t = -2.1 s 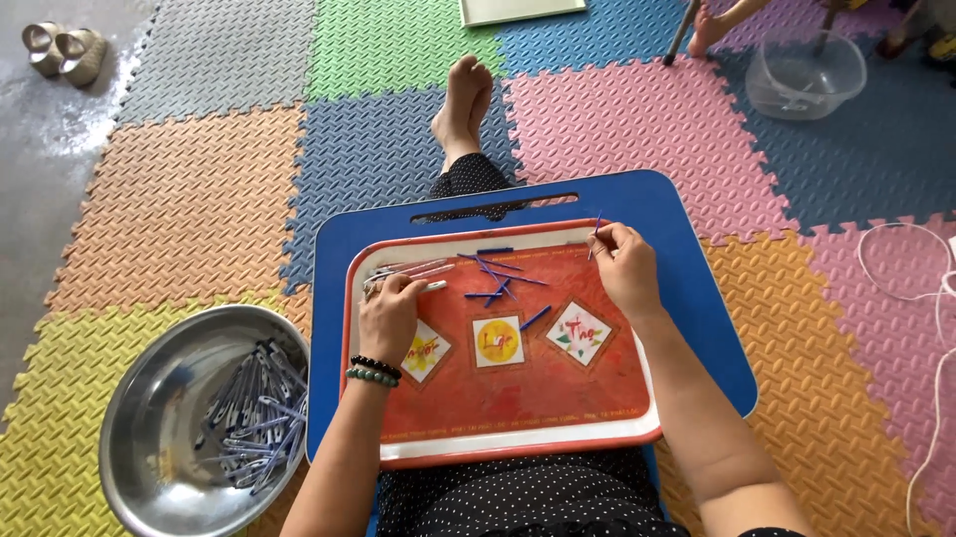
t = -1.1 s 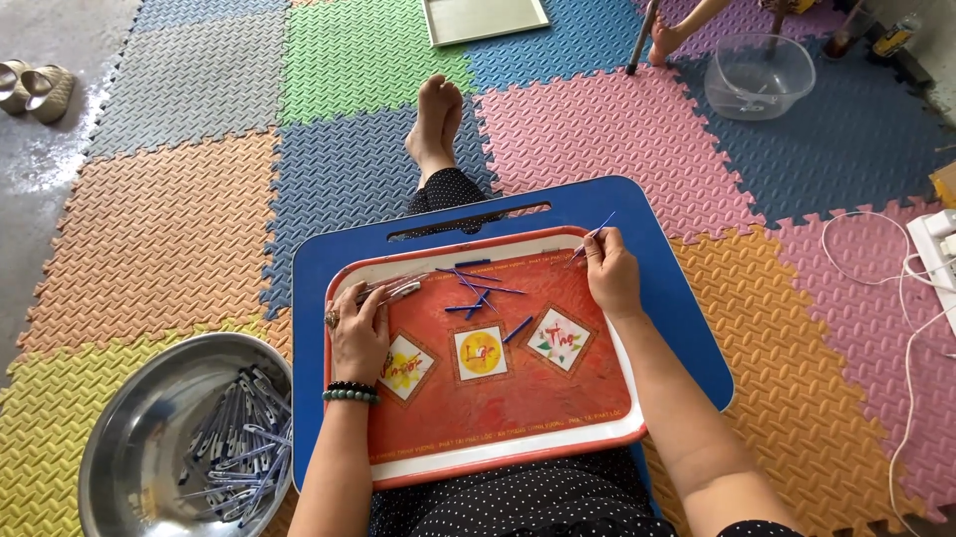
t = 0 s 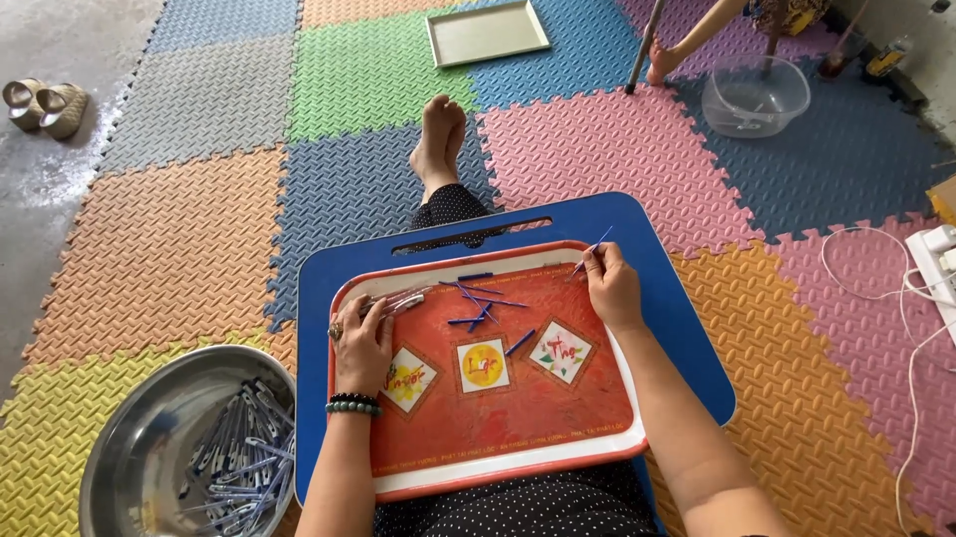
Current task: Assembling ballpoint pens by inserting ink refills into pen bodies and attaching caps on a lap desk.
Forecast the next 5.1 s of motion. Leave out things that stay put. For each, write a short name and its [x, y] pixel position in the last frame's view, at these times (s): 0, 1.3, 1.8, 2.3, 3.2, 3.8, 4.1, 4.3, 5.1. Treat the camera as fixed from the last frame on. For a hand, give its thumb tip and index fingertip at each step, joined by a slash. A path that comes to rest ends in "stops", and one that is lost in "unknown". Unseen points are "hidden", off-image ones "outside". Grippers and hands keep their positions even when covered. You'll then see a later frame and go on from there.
bunch of white and blue pens: hidden hidden hidden hidden hidden [254, 444] [193, 454] [143, 432] [505, 407]
thin blue ink refill: [592, 252] [492, 307] [508, 303] [515, 302] [528, 303] [541, 307] [546, 307] [551, 309] [556, 349]
left hand: [393, 316]/[384, 297] [269, 501]/[291, 496] unknown
right hand: [586, 251]/[586, 257] [496, 320]/[498, 309] [523, 325]/[524, 320] [528, 330]/[529, 325] [528, 325]/[530, 321] [534, 326]/[538, 319] [534, 326]/[537, 320] [539, 327]/[542, 321] [558, 357]/[554, 356]

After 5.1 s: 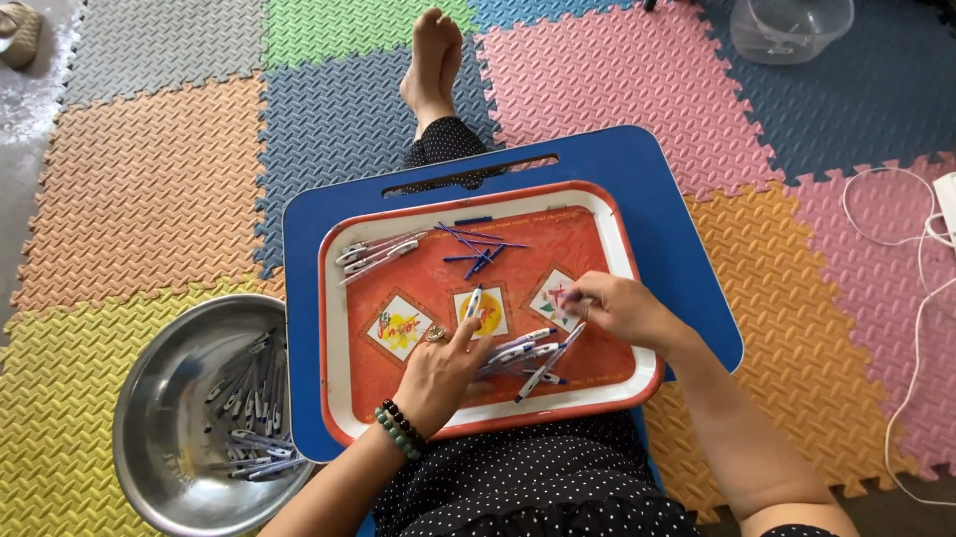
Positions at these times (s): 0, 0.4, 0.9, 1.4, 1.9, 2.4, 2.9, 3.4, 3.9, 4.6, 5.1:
bunch of white and blue pens: [517, 358] [505, 382] stops
thin blue ink refill: [569, 300] [574, 330] [528, 265] [518, 252] [506, 259] [513, 256] [509, 267] [505, 277] [524, 267] [488, 237] hidden
white and clear pen: [472, 309] [467, 290] [462, 315] [477, 294] [465, 293] [469, 297] [475, 300] [475, 296] [463, 296] [313, 245] [481, 312]
left hand: [480, 386]/[484, 340] [470, 322]/[460, 300] [481, 339]/[479, 326] [473, 287]/[469, 266] [462, 285]/[456, 264] [465, 295]/[459, 268] [471, 297]/[467, 270] [474, 297]/[468, 271] [457, 291]/[451, 271] [311, 238]/[288, 219] [481, 310]/[484, 285]
right hand: [571, 308]/[566, 307] [584, 349]/[574, 332] [517, 271]/[515, 273] [501, 256]/[500, 263] [494, 267]/[491, 269] [497, 263]/[500, 258] [478, 285]/[484, 276] [472, 292]/[480, 285] [494, 275]/[499, 252] [509, 246]/[500, 235] [484, 255]/[490, 268]

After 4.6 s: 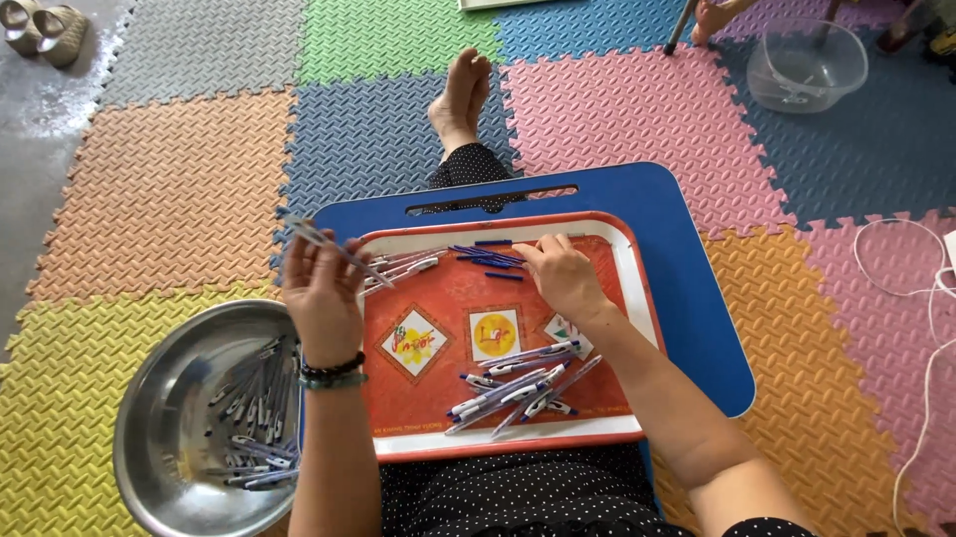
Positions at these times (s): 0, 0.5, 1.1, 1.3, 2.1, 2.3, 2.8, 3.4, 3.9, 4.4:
white and clear pen: [339, 252] [496, 324] [490, 343] [485, 334] [466, 340] [468, 330] [409, 275] stops
short blue pen plunger: hidden [504, 276] [531, 258] hidden hidden hidden hidden hidden hidden hidden
thin blue ink refill: hidden hidden hidden hidden [508, 278] [532, 260] [623, 221] [642, 216] [646, 222] [544, 253]
white and clear pen: hidden hidden hidden hidden hidden hidden hidden [532, 348] [550, 351] [488, 310]
left hand: [337, 245]/[317, 226] [495, 323]/[499, 298] [490, 338]/[498, 311] [484, 322]/[485, 289] [470, 314]/[479, 302] [467, 309]/[468, 284] [419, 277]/[421, 262] [484, 316]/[487, 308] [546, 361]/[546, 349] [486, 303]/[479, 280]
right hand: [525, 262]/[517, 250] [501, 269]/[506, 282] [544, 236]/[543, 238] [516, 252]/[518, 240] [510, 274]/[497, 276] [534, 255]/[525, 256] [614, 218]/[613, 220] [644, 214]/[633, 215] [649, 221]/[637, 222] [514, 268]/[518, 261]

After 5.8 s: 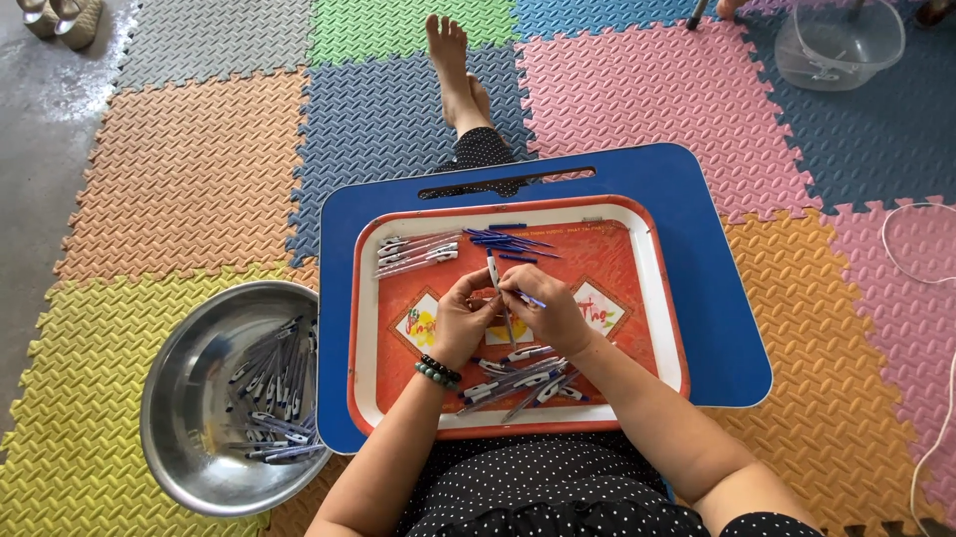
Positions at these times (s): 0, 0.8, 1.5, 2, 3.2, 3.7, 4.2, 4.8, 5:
thin blue ink refill: [527, 298] [521, 251] hidden hidden hidden hidden hidden hidden hidden
white and clear pen: [500, 297] [512, 320] [508, 341] [504, 331] [424, 276] stops
short blue pen plunger: hidden [517, 272] [581, 240] hidden hidden hidden hidden hidden hidden
thin blue ink refill: hidden hidden [536, 275] [521, 261] [647, 215] [662, 209] [637, 213] [539, 260] [548, 259]
white and clear pen: hidden hidden hidden hidden [550, 350] [553, 351] [540, 334] [465, 282] [483, 291]
left hand: [501, 294]/[488, 269] [515, 320]/[512, 292] [511, 339]/[519, 295] [507, 326]/[506, 280] [410, 270]/[396, 269] [539, 353]/[538, 343] [530, 335]/[533, 325] [456, 277]/[458, 260] [480, 289]/[475, 260]
right hand: [496, 293]/[500, 286] [512, 262]/[518, 274] [600, 217]/[591, 226] [513, 272]/[512, 280] [639, 207]/[639, 216] [655, 207]/[649, 206] [633, 215]/[623, 214] [520, 265]/[521, 264] [523, 267]/[530, 261]

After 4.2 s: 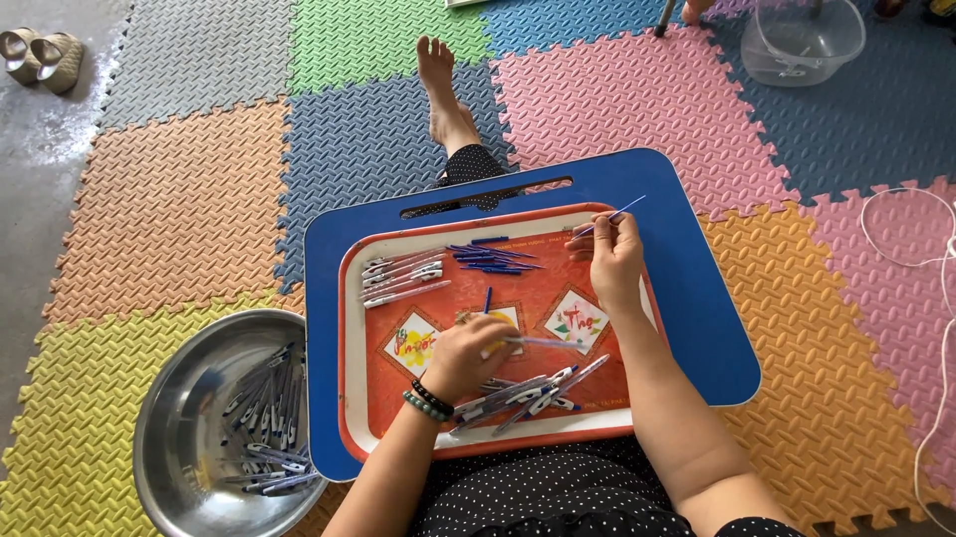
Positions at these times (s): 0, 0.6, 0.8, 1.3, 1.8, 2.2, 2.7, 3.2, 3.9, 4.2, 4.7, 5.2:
thin blue ink refill: [609, 216] [519, 269] [526, 267] [513, 281] [510, 296] [520, 281] [476, 279] stops
white and clear pen: [526, 342] [448, 296] [467, 304] [480, 313] [480, 312] [478, 313] [487, 323] [496, 350] [461, 335] [456, 351] [442, 309] [410, 304]
short blue pen plunger: hidden hidden hidden hidden hidden hidden [490, 278] [542, 254] hidden hidden hidden hidden
thin blue ink refill: hidden hidden hidden hidden hidden hidden hidden hidden hidden [499, 290] [548, 246] [622, 216]
left hand: [515, 343]/[517, 334] [439, 291]/[440, 274] [463, 301]/[456, 273] [477, 310]/[469, 280] [480, 309]/[468, 280] [478, 309]/[468, 280] [487, 324]/[486, 292] [498, 351]/[505, 314] [464, 314]/[477, 303] [463, 323]/[474, 309] [446, 298]/[445, 294] [394, 296]/[391, 300]
right hand: [606, 218]/[597, 218] [501, 275]/[502, 275] [502, 277]/[509, 271] [479, 300]/[493, 290] [477, 304]/[490, 300] [492, 286]/[496, 271] [497, 275]/[496, 280] [559, 235]/[545, 239] [492, 290]/[478, 288] [513, 269]/[500, 262] [542, 248]/[535, 249] [613, 217]/[609, 220]

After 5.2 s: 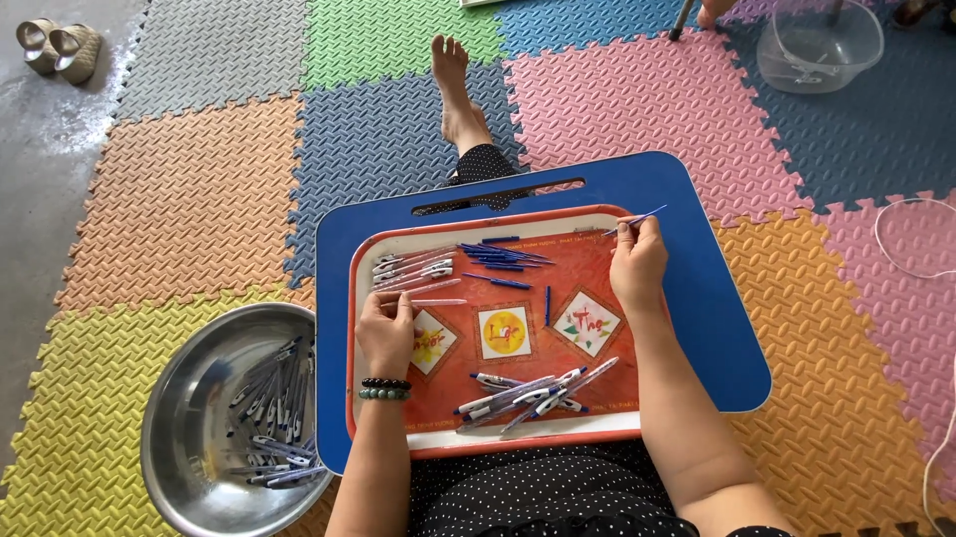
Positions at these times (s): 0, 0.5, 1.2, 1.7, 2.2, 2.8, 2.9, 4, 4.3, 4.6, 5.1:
thin blue ink refill: [635, 221] [639, 217] [581, 246] [539, 276] [543, 280] [552, 269] [548, 275] [525, 296] [516, 319] [532, 276] [522, 264]
white and clear pen: hidden [499, 386] [499, 332] [494, 328] [465, 305] [498, 339] [498, 337] [494, 322] [493, 321] [493, 321] [506, 337]
left hand: [404, 294]/[401, 298] [497, 375]/[495, 369] [507, 323]/[506, 296] [495, 318]/[495, 296] [438, 296]/[443, 282] [488, 322]/[491, 293] [488, 320]/[490, 293] [494, 320]/[481, 287] [495, 320]/[479, 289] [493, 319]/[481, 288] [508, 336]/[503, 305]
right hand: [626, 221]/[622, 224] [627, 219]/[619, 217] [561, 247]/[566, 244] [511, 284]/[515, 280] [524, 282]/[527, 279] [533, 271]/[533, 276] [528, 276]/[530, 278] [491, 312]/[501, 304] [490, 318]/[495, 312] [511, 287]/[513, 275] [503, 283]/[509, 301]

